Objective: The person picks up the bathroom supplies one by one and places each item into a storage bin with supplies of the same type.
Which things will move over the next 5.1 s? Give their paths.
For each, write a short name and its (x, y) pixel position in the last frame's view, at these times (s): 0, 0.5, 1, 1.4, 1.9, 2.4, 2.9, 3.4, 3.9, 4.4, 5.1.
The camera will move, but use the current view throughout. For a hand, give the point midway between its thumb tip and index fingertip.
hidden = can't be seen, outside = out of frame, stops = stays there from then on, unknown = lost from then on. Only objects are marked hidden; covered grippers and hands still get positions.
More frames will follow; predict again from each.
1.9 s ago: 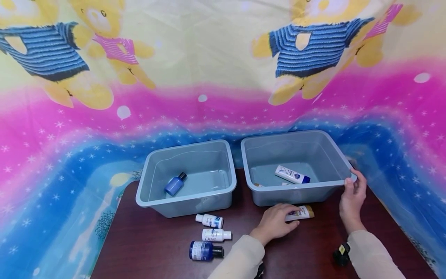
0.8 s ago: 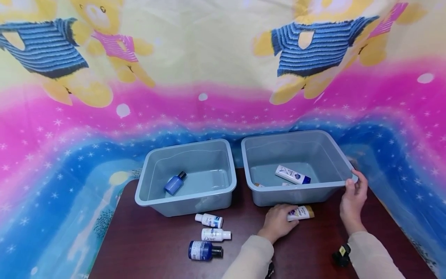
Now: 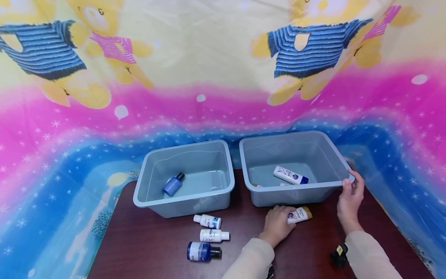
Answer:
white tube with gold cap: (297, 215) (297, 216) (300, 214) (304, 215) (305, 216) (304, 215) (302, 214) (304, 210) (308, 201) (308, 191) (303, 180)
left hand: (298, 217) (297, 217) (299, 216) (304, 216) (306, 218) (305, 217) (304, 216) (304, 213) (308, 203) (308, 193) (303, 183)

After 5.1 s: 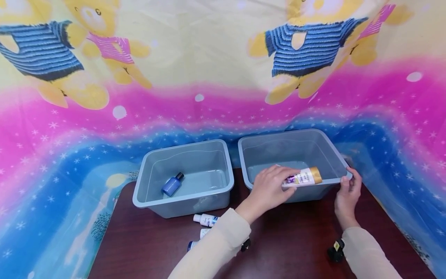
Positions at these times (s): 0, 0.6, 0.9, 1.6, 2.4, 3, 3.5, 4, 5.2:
white tube with gold cap: (301, 178) (296, 170) (294, 166) (286, 162) (278, 164) (274, 165) (274, 166) (263, 178) (263, 178)
left hand: (301, 181) (297, 172) (294, 169) (286, 164) (278, 167) (274, 167) (274, 168) (274, 165) (286, 177)

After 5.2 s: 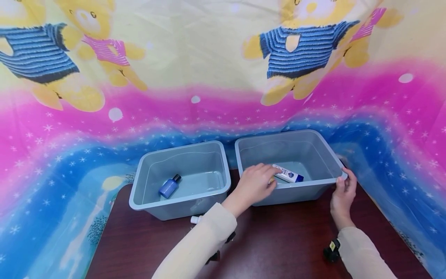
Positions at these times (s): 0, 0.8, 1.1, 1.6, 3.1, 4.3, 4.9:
left hand: (282, 177) (280, 190) (280, 198) (278, 207) (251, 226) (235, 229) (227, 234)
right hand: (346, 173) (345, 172) (345, 172) (345, 172) (350, 173) (346, 198) (326, 203)

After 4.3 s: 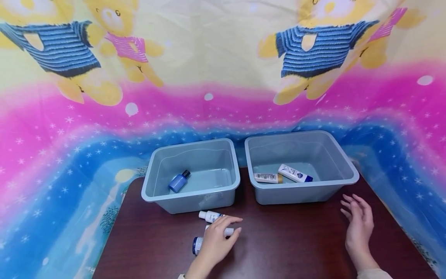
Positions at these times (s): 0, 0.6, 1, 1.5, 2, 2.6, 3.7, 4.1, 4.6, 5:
left hand: (243, 225) (236, 230) (229, 232) (226, 237) (224, 239) (223, 242) (224, 247) (224, 248) stops
right hand: (357, 200) (336, 205) (323, 208) (304, 212) (284, 214) (266, 210) (246, 195) (241, 189) (236, 182) (235, 179)

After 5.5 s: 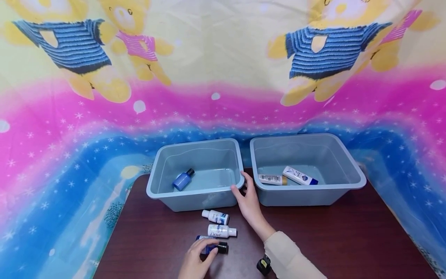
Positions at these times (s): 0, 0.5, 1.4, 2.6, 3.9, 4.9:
dark blue bottle with white label and black cap: (210, 246) (210, 246) (210, 246) (210, 245) (211, 248) (200, 238)
left hand: (220, 246) (220, 247) (217, 246) (217, 247) (216, 250) (207, 240)

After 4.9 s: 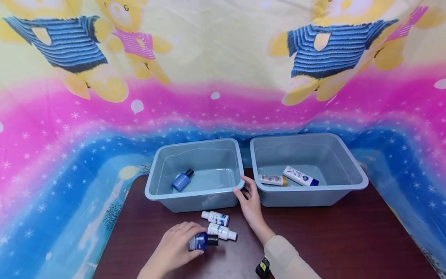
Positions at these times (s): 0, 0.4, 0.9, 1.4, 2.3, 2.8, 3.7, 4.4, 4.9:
dark blue bottle with white label and black cap: (200, 241) (194, 231) (189, 220) (189, 211) (191, 190) (191, 183) (194, 179) (198, 184) (198, 184)
left hand: (207, 242) (201, 233) (196, 221) (197, 211) (197, 191) (197, 183) (200, 180) (202, 185) (202, 185)

